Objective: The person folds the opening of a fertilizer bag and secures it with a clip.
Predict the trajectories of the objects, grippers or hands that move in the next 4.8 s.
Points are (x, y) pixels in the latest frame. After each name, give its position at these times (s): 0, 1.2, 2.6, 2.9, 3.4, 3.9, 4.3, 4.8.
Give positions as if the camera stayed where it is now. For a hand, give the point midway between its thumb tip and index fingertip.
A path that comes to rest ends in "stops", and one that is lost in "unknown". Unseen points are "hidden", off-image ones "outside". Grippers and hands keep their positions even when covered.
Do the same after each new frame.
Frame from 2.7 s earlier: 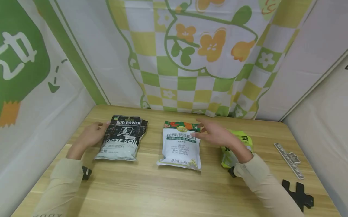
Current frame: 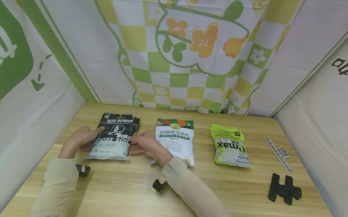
black and white Bud Power fertilizer bag: (114, 136) (113, 135) (114, 133) (116, 131) (118, 129) (125, 130) (135, 132) (149, 136)
left hand: (94, 131) (100, 134) (102, 130) (102, 129) (104, 128) (110, 130) (121, 132) (129, 134)
right hand: (125, 139) (121, 140) (122, 137) (124, 136) (126, 135) (132, 134) (141, 137) (156, 143)

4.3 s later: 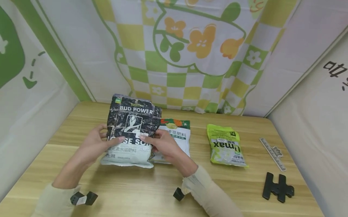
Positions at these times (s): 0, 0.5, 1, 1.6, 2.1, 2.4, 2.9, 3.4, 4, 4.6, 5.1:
black and white Bud Power fertilizer bag: (132, 131) (145, 136) (158, 145) (169, 159) (174, 164) (175, 164) (175, 167) (174, 163) stops
left hand: (117, 131) (126, 134) (143, 144) (153, 162) (158, 164) (161, 163) (160, 165) (160, 163) (161, 156) (162, 152) (161, 153)
right hand: (138, 136) (153, 143) (167, 153) (177, 167) (181, 169) (181, 166) (182, 170) (180, 167) (182, 158) stops

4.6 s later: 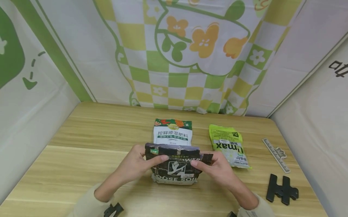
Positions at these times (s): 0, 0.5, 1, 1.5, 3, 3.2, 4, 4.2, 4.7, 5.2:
black and white Bud Power fertilizer bag: (176, 166) (176, 165) (176, 164) (176, 164) (176, 166) (176, 166) (176, 172) stops
left hand: (164, 155) (163, 155) (162, 155) (153, 158) (160, 149) (159, 153) (159, 164) (159, 166) stops
right hand: (186, 160) (186, 160) (187, 160) (189, 158) (187, 155) (186, 158) (187, 165) (187, 166) (189, 169) (192, 168)

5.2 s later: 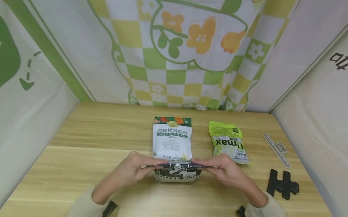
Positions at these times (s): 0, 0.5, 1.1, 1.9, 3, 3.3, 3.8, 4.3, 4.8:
left hand: (159, 166) (159, 174) stops
right hand: (191, 166) (194, 174) (204, 168) (247, 149) (266, 133) (266, 132) (269, 137) (271, 142) (270, 143)

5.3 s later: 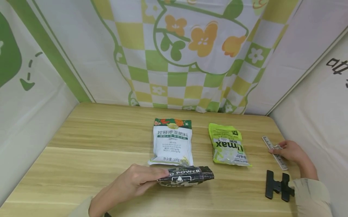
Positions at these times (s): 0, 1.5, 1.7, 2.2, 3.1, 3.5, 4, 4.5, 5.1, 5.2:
long white sealing clip: (275, 153) (271, 145) (269, 144) (263, 142) (247, 145) (242, 147) (235, 151) (228, 157) (215, 168) (214, 169)
right hand: (268, 147) (262, 140) (259, 139) (252, 138) (239, 144) (234, 146) (229, 152) (222, 160) (212, 168) (211, 169)

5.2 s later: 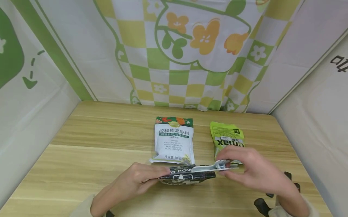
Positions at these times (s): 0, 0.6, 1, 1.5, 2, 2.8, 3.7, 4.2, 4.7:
black and white Bud Power fertilizer bag: (184, 175) (184, 174) (184, 173) (183, 173) (180, 172) (176, 173) stops
long white sealing clip: (216, 167) (202, 179) (196, 180) (192, 180) (184, 179) (180, 176) (179, 177) (181, 179) (183, 178)
right hand: (212, 167) (201, 178) (193, 184) (188, 184) (181, 183) (178, 178) stops

